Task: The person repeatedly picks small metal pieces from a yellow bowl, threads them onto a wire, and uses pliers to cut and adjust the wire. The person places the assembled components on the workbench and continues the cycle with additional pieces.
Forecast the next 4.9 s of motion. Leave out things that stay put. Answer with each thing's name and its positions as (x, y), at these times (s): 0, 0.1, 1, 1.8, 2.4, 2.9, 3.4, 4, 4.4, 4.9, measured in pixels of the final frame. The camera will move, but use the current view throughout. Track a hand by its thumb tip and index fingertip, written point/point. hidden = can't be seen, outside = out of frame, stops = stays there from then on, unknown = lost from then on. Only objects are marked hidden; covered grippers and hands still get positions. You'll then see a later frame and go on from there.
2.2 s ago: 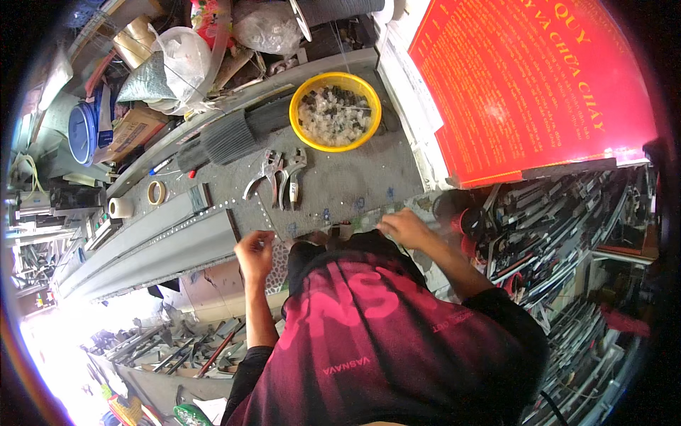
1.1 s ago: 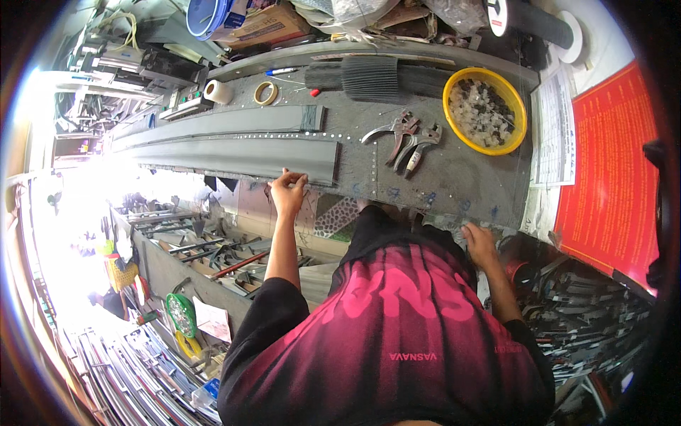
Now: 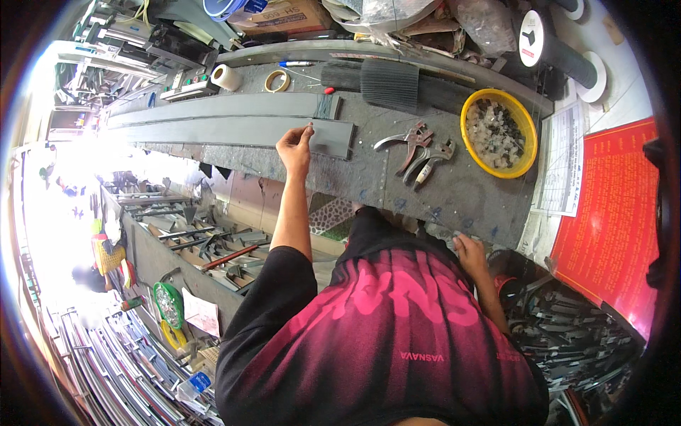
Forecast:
thin gray cord: (383, 193) (381, 199) (355, 208) (325, 203) (312, 202) (367, 226) (360, 215) (363, 206) (353, 204) (337, 198)
left hand: (309, 129)/(309, 129) (305, 140)/(304, 140) (270, 160)/(270, 158) (229, 168)/(228, 168) (218, 170)/(217, 169) stops
right hand: (455, 240)/(458, 244) (458, 242)/(461, 245) (467, 268)/(470, 278) (465, 276)/(470, 282) (488, 262)/(487, 273) (446, 284)/(445, 291) (513, 275)/(507, 278) (527, 257)/(524, 260) (530, 259)/(526, 261) (533, 258)/(529, 260)

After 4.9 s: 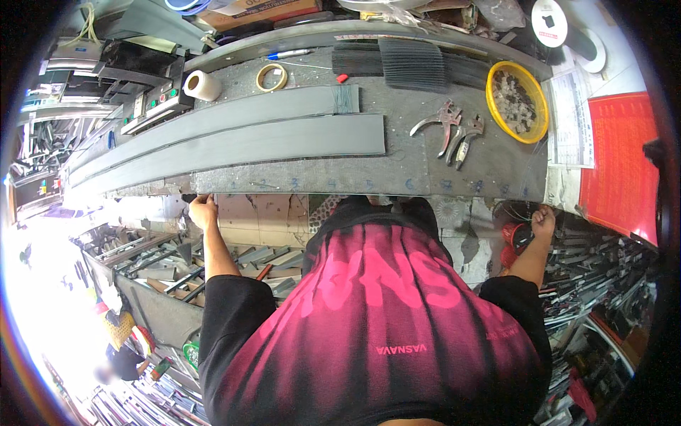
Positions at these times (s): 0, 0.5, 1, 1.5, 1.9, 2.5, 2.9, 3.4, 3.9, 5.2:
thin gray cord: (367, 194) (401, 207) (441, 200) (435, 199) (443, 207) (431, 217) (423, 200) (426, 215) (403, 216) (347, 202)
left hand: (210, 194)/(209, 197) (236, 217)/(221, 217) (442, 208)/(442, 196) (427, 206)/(419, 212) (405, 199)/(397, 203) (399, 211)/(393, 209) (378, 185)/(372, 187) (376, 190)/(371, 191) (358, 195)/(352, 198) (213, 189)/(213, 203)
right hand: (549, 205)/(546, 207) (523, 214)/(520, 217) (446, 203)/(448, 208) (438, 205)/(441, 205) (472, 221)/(477, 220) (454, 234)/(457, 233) (465, 225)/(471, 234) (465, 245)/(471, 250) (453, 272)/(458, 270) (469, 257)/(466, 266)

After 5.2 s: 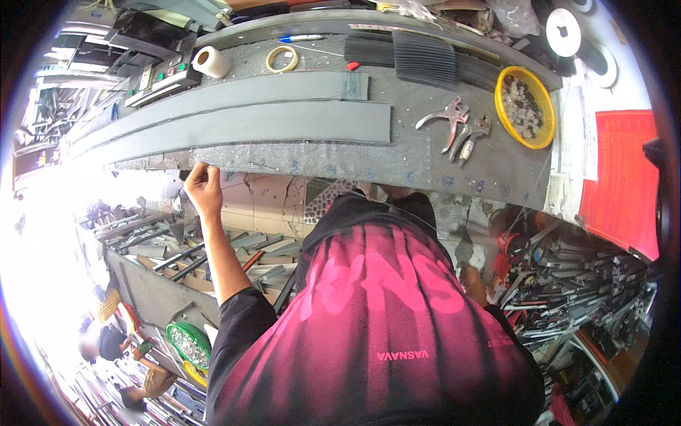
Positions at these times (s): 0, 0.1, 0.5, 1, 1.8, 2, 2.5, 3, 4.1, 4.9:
thin gray cord: (346, 192) (337, 197) (352, 207) (356, 204) (400, 193) (399, 189) (396, 189) (442, 199) (441, 164) (398, 175)
left hand: (212, 165)/(210, 179) (211, 173)/(212, 185) (212, 178)/(215, 182) (212, 172)/(212, 178) (203, 167)/(200, 168) (203, 165)/(201, 166) (201, 168)/(199, 171) (328, 168)/(334, 153) (369, 145)/(356, 154) (294, 128)/(282, 143)
right hand: (464, 260)/(459, 269) (454, 271)/(453, 277) (507, 246)/(506, 251) (501, 248)/(499, 254) (545, 220)/(543, 225) (550, 217)/(546, 219) (545, 214)/(542, 218) (473, 208)/(473, 212) (508, 187)/(514, 198) (483, 205)/(485, 214)

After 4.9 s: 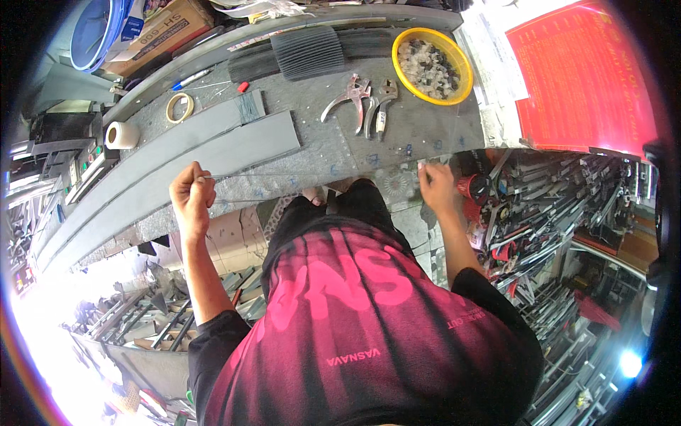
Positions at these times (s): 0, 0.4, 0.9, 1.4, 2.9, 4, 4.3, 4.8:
thin gray cord: (317, 175) (309, 194) (311, 209) (312, 206) (326, 183) (338, 204) (349, 197) (341, 195)
left hand: (203, 174)/(198, 192) (176, 189)/(177, 199) (171, 192)/(171, 205) (167, 206)/(167, 221) (155, 234)/(152, 233) (210, 245)/(204, 247) (336, 205)/(339, 189) (339, 198)/(337, 205)
right hand: (419, 167)/(426, 174) (417, 191)/(426, 198) (421, 207)/(428, 216) (421, 225)/(429, 231) (491, 153)/(490, 156) (447, 177)/(446, 179) (361, 197)/(361, 196) (344, 193)/(348, 190)

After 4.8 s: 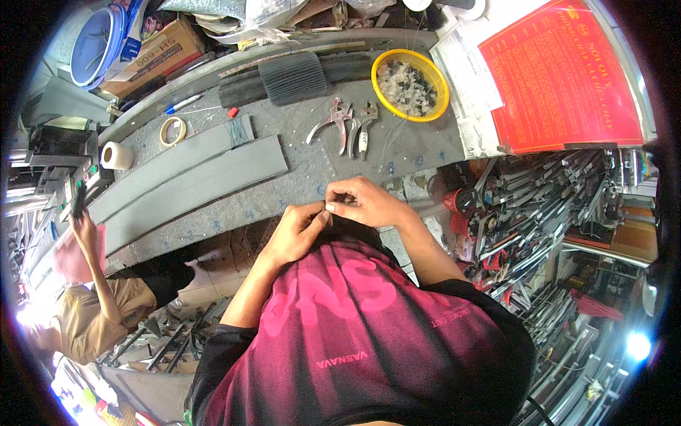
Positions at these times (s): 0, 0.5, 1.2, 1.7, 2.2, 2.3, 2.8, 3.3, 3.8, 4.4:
thin gray cord: (328, 212) (345, 194) (343, 223) (342, 226) (331, 225) (329, 225) (299, 221) (280, 234) (283, 240) (296, 228)
left hand: (326, 215)/(324, 221) (291, 200)/(286, 214) (290, 212)/(285, 221) (277, 216)/(272, 227) (250, 202)/(243, 212) (250, 202)/(245, 213) (184, 195)/(182, 209) (138, 219)/(141, 234) (124, 227)/(128, 241) (166, 255)/(176, 261)
right hand: (330, 209)/(334, 207) (395, 178)/(407, 184) (382, 226)/(397, 235) (388, 247)/(398, 250) (396, 253)/(398, 246) (395, 264)/(392, 251) (396, 250)/(402, 255) (409, 251)/(414, 259) (423, 243)/(424, 260) (456, 226)/(453, 233)

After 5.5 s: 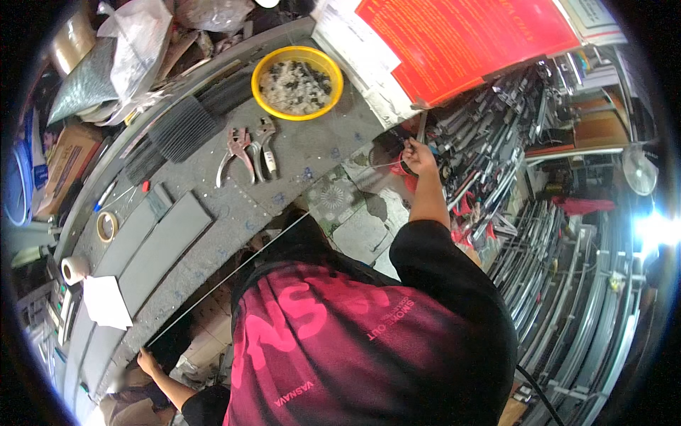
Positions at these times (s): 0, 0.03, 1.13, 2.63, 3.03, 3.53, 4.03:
thin gray cord: (271, 241) (272, 240) (265, 240) (294, 243) (295, 239) (300, 238) (268, 244)
left hand: (140, 341)/(145, 351) (139, 340)/(145, 349) (216, 274)/(210, 255) (257, 249)/(253, 253) (252, 252)/(249, 257) (246, 266)/(242, 269) (168, 264)/(171, 279)
right hand: (411, 138)/(410, 141) (411, 138)/(410, 140) (289, 224)/(292, 210) (327, 237)/(343, 240) (328, 228)/(343, 230) (354, 228)/(360, 227) (355, 215)/(368, 222)

